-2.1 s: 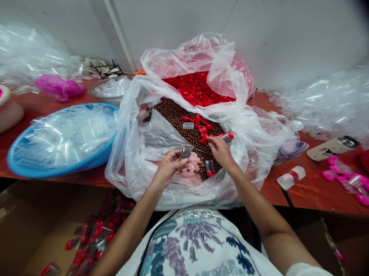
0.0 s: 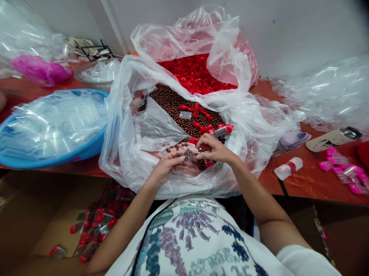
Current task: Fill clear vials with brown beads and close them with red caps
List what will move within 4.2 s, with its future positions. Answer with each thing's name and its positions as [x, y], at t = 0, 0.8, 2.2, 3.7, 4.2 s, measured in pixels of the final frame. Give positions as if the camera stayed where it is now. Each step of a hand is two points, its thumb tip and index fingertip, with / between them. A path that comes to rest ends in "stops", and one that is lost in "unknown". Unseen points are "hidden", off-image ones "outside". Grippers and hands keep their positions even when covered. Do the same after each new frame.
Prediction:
clear vial with brown beads: [189, 156] [192, 155] [196, 157] [194, 162] [190, 163]
red flip cap: [194, 142] [195, 148] [200, 149] [197, 154] [194, 155]
left hand: [186, 159]/[189, 155] [190, 160]/[192, 154] [194, 150]/[201, 156] [193, 151]/[202, 161] [191, 150]/[198, 158]
right hand: [197, 156]/[197, 150] [201, 156]/[194, 144] [194, 167]/[198, 147] [190, 173]/[196, 150] [203, 159]/[201, 151]

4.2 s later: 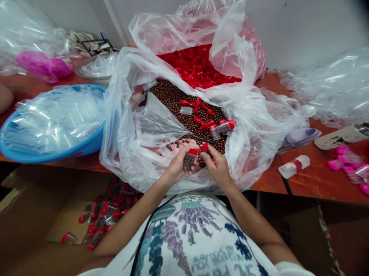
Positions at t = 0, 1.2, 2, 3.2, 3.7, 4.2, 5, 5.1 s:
clear vial with brown beads: [189, 160] [189, 162] [205, 128] [172, 153] [104, 238] hidden hidden hidden
red flip cap: [194, 152] [190, 154] [205, 123] [170, 145] hidden hidden hidden hidden
red-capped vial of beads: [214, 130] [214, 130] [213, 127] [179, 151] [105, 236] hidden hidden hidden
red-capped vial of beads: [227, 126] [227, 126] [222, 127] [196, 150] [78, 233] hidden hidden hidden
left hand: [190, 146]/[198, 155] [192, 148]/[196, 153] [213, 135]/[207, 123] [181, 159]/[184, 147] [102, 226]/[106, 222] unknown
right hand: [203, 156]/[200, 148] [188, 172]/[191, 147] [221, 134]/[222, 116] [195, 148]/[197, 136] [84, 243]/[82, 206] [131, 197]/[124, 191] [174, 172]/[168, 169] [174, 175]/[167, 172]

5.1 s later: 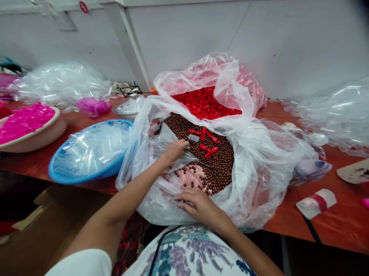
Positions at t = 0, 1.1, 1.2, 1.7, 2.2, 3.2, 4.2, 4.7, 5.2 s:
clear vial with brown beads: [187, 146] [192, 142] [192, 141] [191, 156] [190, 161] [193, 166] [193, 169] [195, 173] [195, 174]
red flip cap: [204, 148] [204, 148] [204, 148] [204, 148] [210, 150] [206, 157] [201, 161] stops
left hand: [185, 148]/[190, 147] [192, 147]/[194, 136] [193, 147]/[193, 136] [194, 162]/[192, 154] [192, 168]/[190, 158] [192, 172]/[196, 163] [190, 173]/[194, 164] [191, 174]/[195, 167] [191, 177]/[196, 170]
right hand: [180, 204]/[174, 200] [201, 178]/[196, 175] [202, 176]/[197, 173] [215, 158]/[212, 148] [209, 156]/[207, 154] [209, 158]/[205, 155] [202, 163]/[198, 158] stops

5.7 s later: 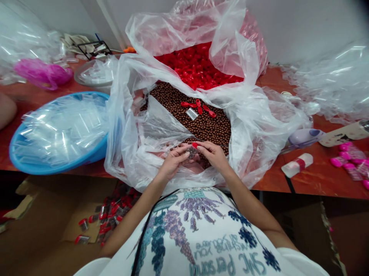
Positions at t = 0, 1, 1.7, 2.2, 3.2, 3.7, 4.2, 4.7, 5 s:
clear vial with brown beads: [193, 153] [193, 159] [192, 157] [192, 158] [185, 157] [186, 157] [188, 159] [194, 153] [217, 142]
red flip cap: [195, 145] [193, 151] [192, 150] [194, 150] [186, 150] [189, 149] [189, 151] [195, 145] [202, 141]
left hand: [190, 154]/[192, 145] [191, 147]/[198, 142] [184, 142]/[195, 141] stops
right hand: [200, 148]/[194, 143] [190, 166]/[190, 149] [191, 165]/[191, 148] [190, 166]/[192, 147] [186, 164]/[184, 148] [190, 160]/[191, 143] [187, 166]/[187, 147] [196, 160]/[196, 139] [208, 143]/[209, 129]

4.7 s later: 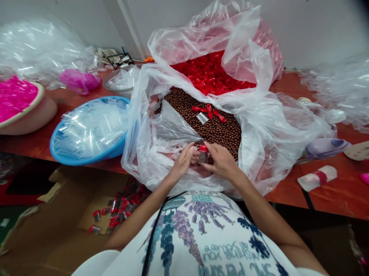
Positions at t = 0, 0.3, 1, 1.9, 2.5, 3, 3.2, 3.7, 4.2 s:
clear vial with brown beads: [203, 156] [226, 146] stops
red flip cap: [204, 148] [211, 145] [227, 137] stops
clear vial with brown beads: hidden [184, 159] [188, 144] [196, 133] [192, 134] [188, 137] [187, 140] [185, 143] [184, 141]
left hand: [192, 149]/[195, 144] [180, 161]/[183, 152] [193, 140]/[190, 133] [193, 136]/[194, 128] [191, 137]/[192, 131] [188, 141]/[189, 134] [187, 142]/[190, 136] [187, 144]/[189, 138] [186, 143]/[186, 138]
right hand: [205, 162]/[205, 142] [216, 146]/[218, 133] [195, 154]/[193, 144] [201, 136]/[198, 127] [194, 140]/[193, 129] [191, 138]/[186, 128] [191, 139]/[189, 138] [196, 133]/[194, 134] [200, 120]/[198, 115]

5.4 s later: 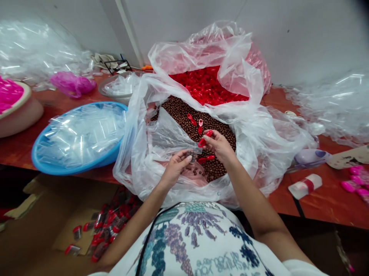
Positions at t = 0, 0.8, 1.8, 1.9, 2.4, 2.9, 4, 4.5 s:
clear vial with brown beads: [190, 156] [190, 162] [184, 169] [185, 171] [182, 173] [181, 172] [189, 175] [193, 169]
red flip cap: [205, 139] [193, 155] [186, 162] [186, 163] [185, 165] [182, 164] [190, 167] [195, 160]
right hand: [205, 136]/[204, 132] [196, 166]/[192, 155] [188, 175]/[184, 160] [191, 167]/[184, 162] [186, 173]/[181, 164] [180, 181]/[180, 161] [189, 184]/[191, 165] [193, 178]/[197, 153]

